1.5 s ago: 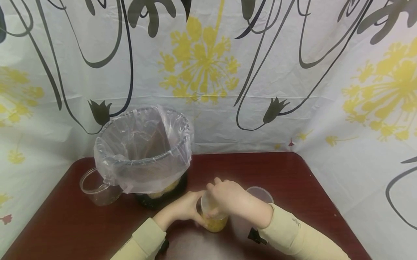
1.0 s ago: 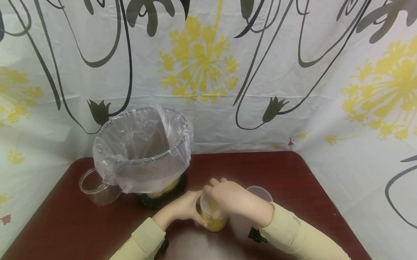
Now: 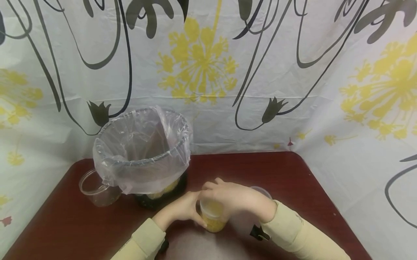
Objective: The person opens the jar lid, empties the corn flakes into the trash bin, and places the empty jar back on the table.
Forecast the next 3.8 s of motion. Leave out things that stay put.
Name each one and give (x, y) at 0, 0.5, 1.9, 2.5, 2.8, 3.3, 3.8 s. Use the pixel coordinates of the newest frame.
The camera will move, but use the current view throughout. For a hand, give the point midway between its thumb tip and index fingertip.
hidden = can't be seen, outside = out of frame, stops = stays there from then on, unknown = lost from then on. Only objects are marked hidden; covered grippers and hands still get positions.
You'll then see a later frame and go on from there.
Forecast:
translucent round jar lid: (214, 203) (214, 203) (214, 202) (214, 200) (215, 193) (221, 181) (223, 175)
right hand: (211, 214) (212, 212) (213, 208) (213, 206) (216, 199) (219, 185) (224, 176)

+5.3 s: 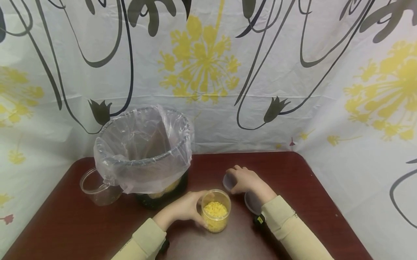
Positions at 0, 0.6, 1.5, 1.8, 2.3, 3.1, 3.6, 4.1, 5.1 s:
clear plastic jar of corn flakes: (216, 211) (216, 212) (212, 213) (209, 211) (202, 214) (196, 211) (195, 213) (191, 211) (179, 208)
left hand: (216, 210) (215, 210) (212, 212) (208, 210) (201, 215) (197, 212) (194, 214) (191, 213) (180, 211)
right hand: (233, 182) (233, 184) (233, 184) (233, 184) (232, 181) (213, 145) (197, 134) (191, 128) (190, 129)

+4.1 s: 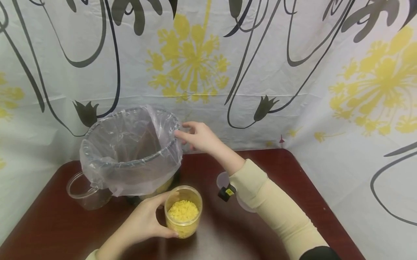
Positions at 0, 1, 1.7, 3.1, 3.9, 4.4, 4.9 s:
clear plastic jar of corn flakes: (183, 212) (170, 209) (161, 200) (129, 184) (101, 158) (94, 147) (96, 133)
left hand: (183, 213) (171, 212) (161, 205) (130, 192) (102, 162) (92, 158) (91, 145)

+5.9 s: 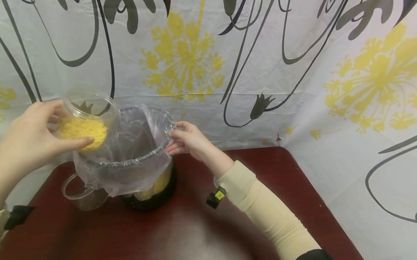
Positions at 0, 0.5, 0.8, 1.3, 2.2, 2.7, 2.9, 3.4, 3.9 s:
clear plastic jar of corn flakes: (85, 121) (84, 118) (84, 115) (87, 114) (86, 112) (87, 114) stops
left hand: (85, 129) (81, 119) (81, 116) (82, 113) (81, 111) (83, 112) stops

